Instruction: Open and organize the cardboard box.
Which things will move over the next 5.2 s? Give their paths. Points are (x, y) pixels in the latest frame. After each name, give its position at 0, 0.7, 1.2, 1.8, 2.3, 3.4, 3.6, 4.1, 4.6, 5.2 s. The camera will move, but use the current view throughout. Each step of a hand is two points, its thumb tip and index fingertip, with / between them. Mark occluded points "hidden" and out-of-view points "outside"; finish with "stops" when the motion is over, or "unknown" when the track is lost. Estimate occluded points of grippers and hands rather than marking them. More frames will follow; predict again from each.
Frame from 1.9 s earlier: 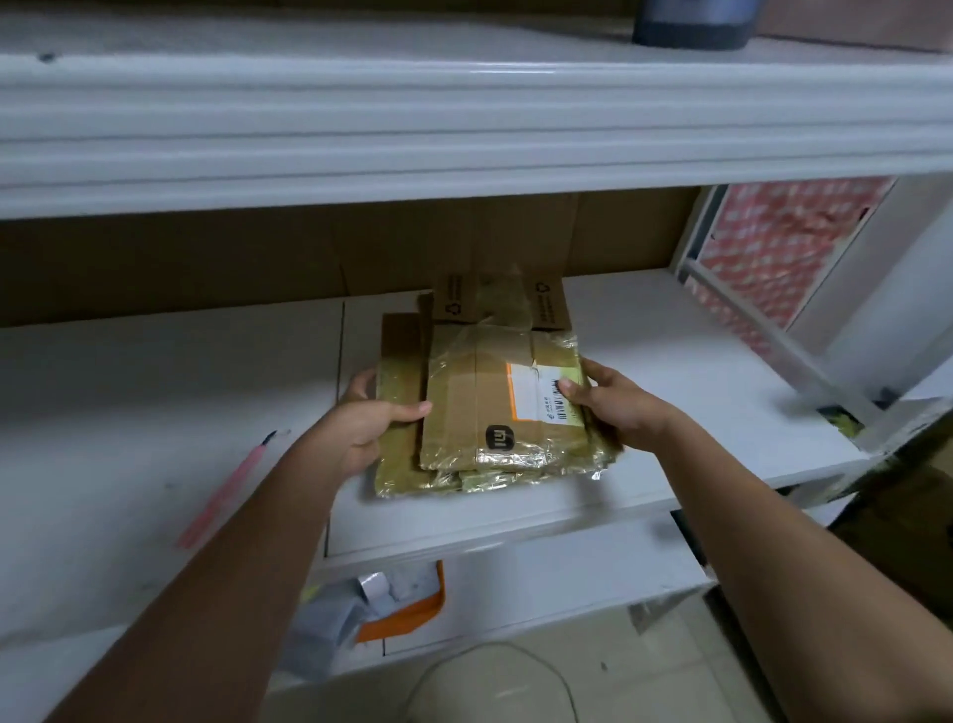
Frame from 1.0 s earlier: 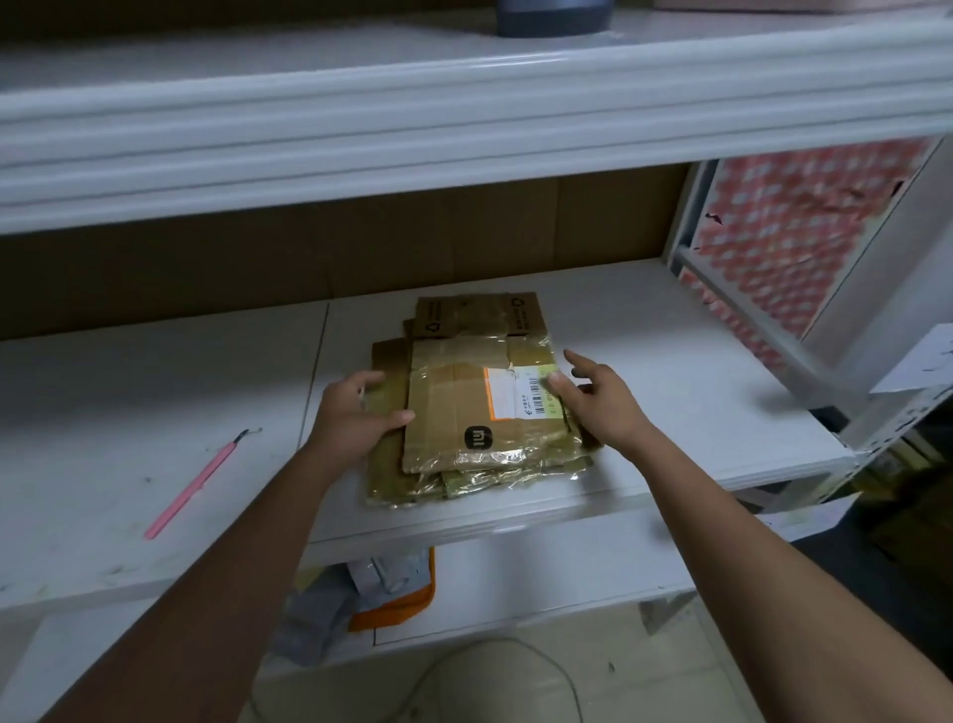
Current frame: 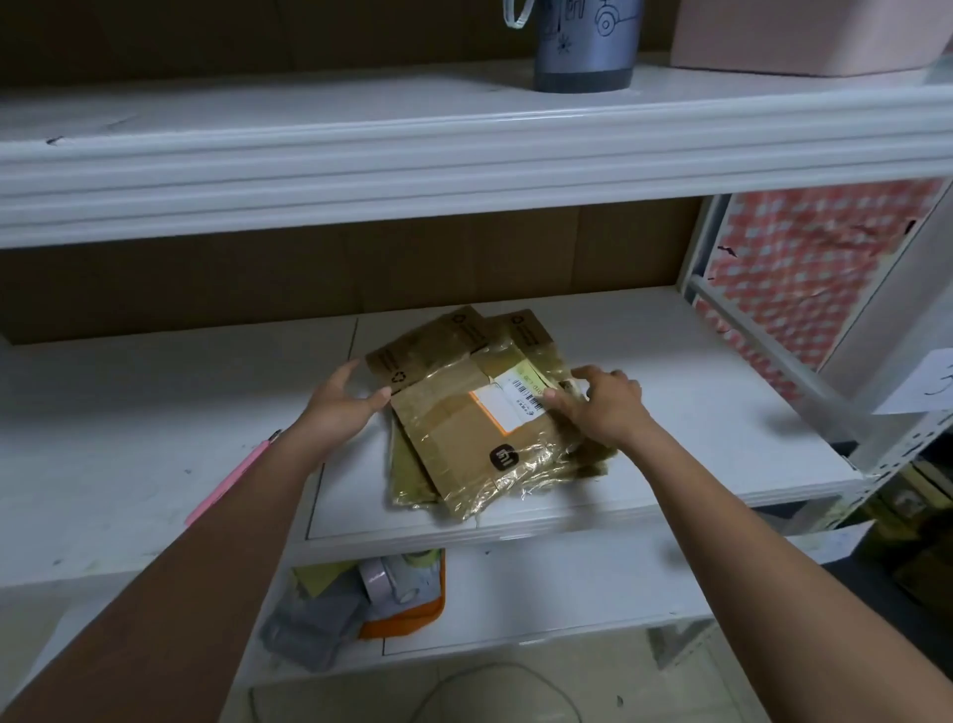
small brown cardboard box with barcode label: (471, 413) (474, 466) (407, 379) (385, 389) (276, 395) (207, 471) (210, 468) (230, 469) (220, 478) (236, 477)
left hand: (389, 386)/(357, 355) (392, 418)/(378, 429) (294, 348)/(284, 311) (286, 360)/(269, 320) (171, 351)/(181, 350) (159, 494)/(187, 447) (145, 475)/(178, 440) (172, 473)/(169, 421) (161, 480)/(173, 429) (182, 438)/(181, 435)
right hand: (543, 390)/(573, 371) (558, 400)/(583, 408) (505, 330)/(502, 321) (478, 340)/(475, 314) (362, 352)/(362, 327) (266, 466)/(272, 428) (281, 455)/(289, 439) (298, 448)/(320, 406) (288, 453)/(303, 422) (296, 440)/(317, 442)

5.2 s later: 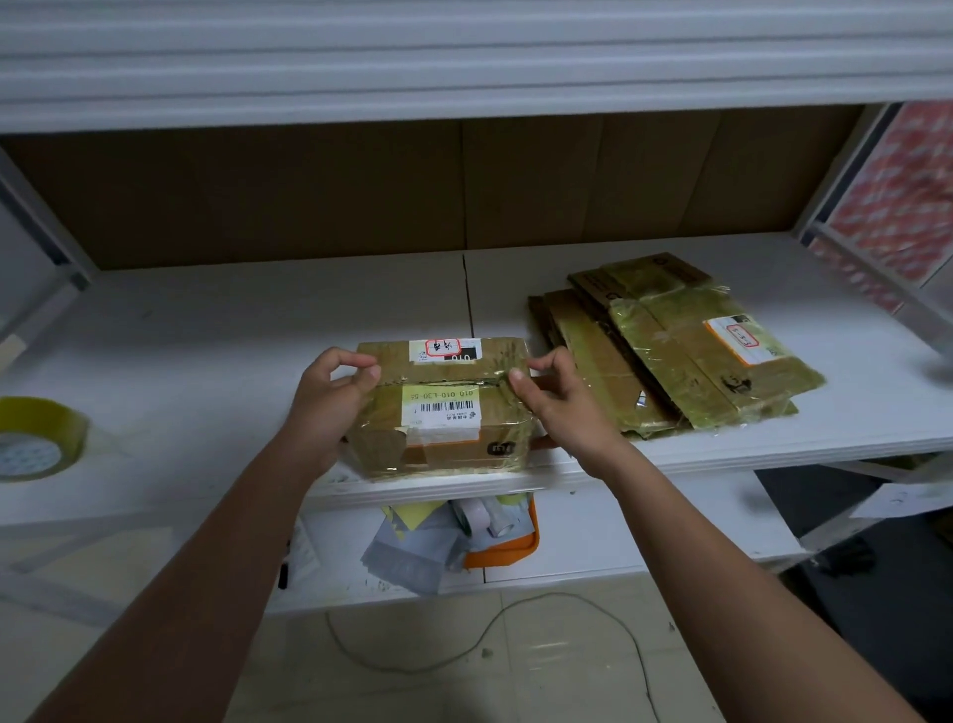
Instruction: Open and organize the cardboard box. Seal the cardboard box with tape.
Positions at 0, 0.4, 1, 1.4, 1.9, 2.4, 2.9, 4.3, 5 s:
small brown cardboard box with barcode label: (442, 407) (441, 408) (336, 349) (266, 355) (366, 365) (323, 369) (342, 372) stops
left hand: (378, 366)/(377, 362) (369, 374)/(376, 365) (232, 318)/(250, 302) (165, 323)/(180, 304) (293, 333)/(304, 317) (243, 344)/(258, 330) (264, 357)/(275, 337) (234, 373)/(244, 359) (31, 401)/(34, 376)
right hand: (508, 370)/(527, 374) (520, 354)/(533, 376) (432, 297)/(440, 307) (351, 313)/(355, 320) (437, 318)/(444, 330) (390, 322)/(399, 341) (412, 338)/(408, 333) (459, 334)/(465, 336) (172, 422)/(152, 415)

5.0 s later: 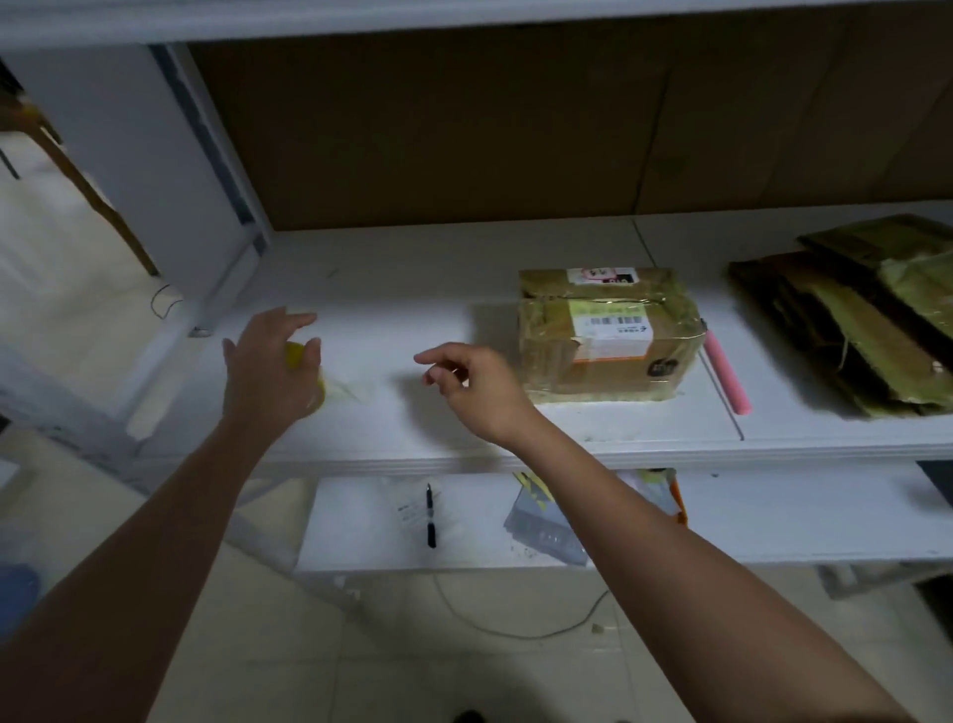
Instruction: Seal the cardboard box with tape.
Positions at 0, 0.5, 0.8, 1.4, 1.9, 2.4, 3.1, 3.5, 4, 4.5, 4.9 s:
yellow roll of packing tape: (298, 377) (283, 386) (281, 387) (282, 389) (407, 290) (585, 263) (614, 262) (628, 260) (612, 270) stops
left hand: (312, 343)/(308, 321) (293, 377)/(281, 349) (289, 379)/(277, 350) (296, 388)/(283, 350) (397, 269)/(398, 236) (598, 238)/(586, 198) (576, 292)/(571, 224) (584, 280)/(589, 203) (571, 289)/(567, 219) (570, 291)/(569, 224) (568, 293)/(563, 226)
right hand: (443, 371)/(420, 363) (371, 383)/(355, 368) (365, 382)/(342, 385) (388, 379)/(370, 384) (510, 248)/(502, 251) (670, 264)/(682, 238) (702, 285)/(712, 269) (711, 292)/(727, 284) (703, 304)/(714, 298) (691, 316)/(702, 312) (704, 312)/(696, 292)

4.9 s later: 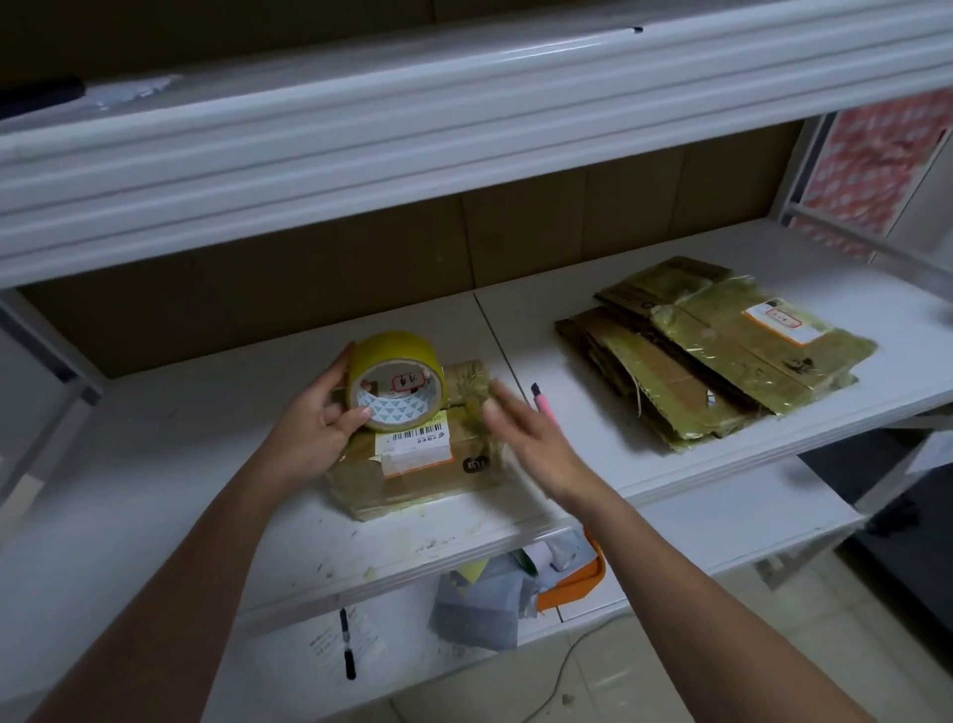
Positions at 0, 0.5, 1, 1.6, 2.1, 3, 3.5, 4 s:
small brown cardboard box with barcode label: (417, 443) (415, 443) (418, 440) (419, 443) (413, 443) (392, 399) (407, 393) (433, 410)
yellow roll of packing tape: (396, 382) (396, 379) (364, 388) (310, 407) (281, 451) (336, 486) (354, 479) (337, 485)
left hand: (369, 409)/(352, 345) (370, 396)/(353, 332) (343, 392)/(337, 335) (301, 391)/(306, 338) (282, 432)/(296, 384) (355, 443)/(344, 437) (346, 431)/(362, 429) (348, 430)/(363, 430)
right hand: (481, 407)/(493, 376) (471, 447)/(469, 366) (437, 439)/(439, 360) (447, 433)/(428, 362) (451, 429)/(428, 362) (429, 448)/(401, 377) (396, 443)/(386, 382) (395, 471)/(396, 396)

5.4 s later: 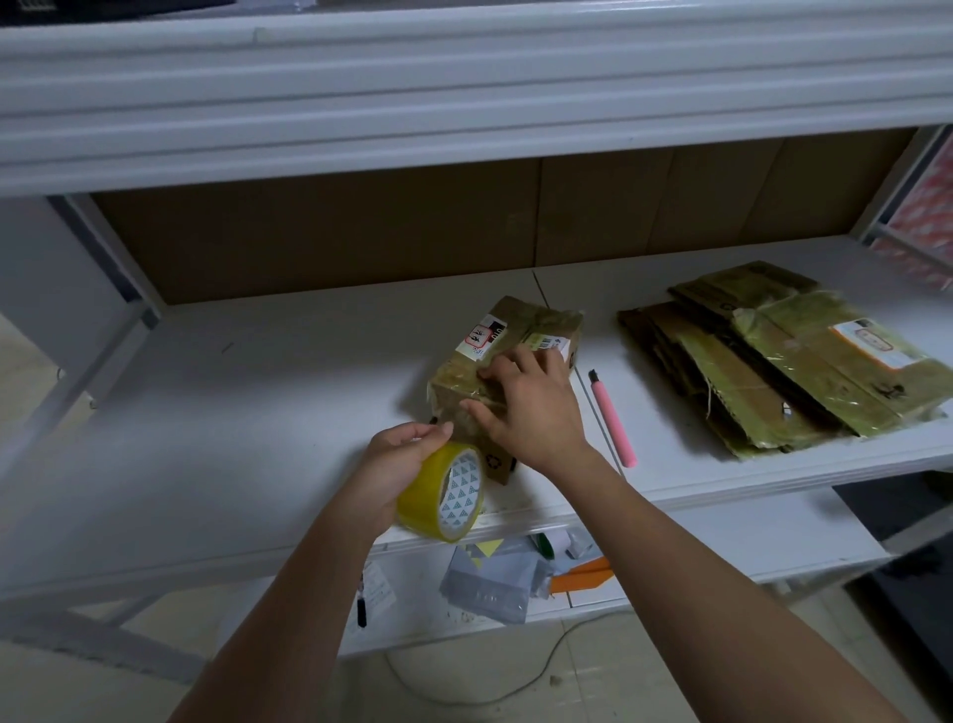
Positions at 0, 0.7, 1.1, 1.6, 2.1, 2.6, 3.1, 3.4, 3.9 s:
pink pen-shaped craft knife: (612, 419) (612, 419) (613, 410) (638, 343) (552, 384) (527, 430) (527, 432) (569, 402) (602, 431)
right hand: (464, 399)/(485, 367) (471, 411)/(485, 365) (606, 418)/(627, 421) (615, 386)/(593, 360) (536, 368)/(509, 362) (499, 424)/(506, 427) (499, 434)/(513, 440) (535, 394)/(538, 398) (622, 442)/(604, 425)

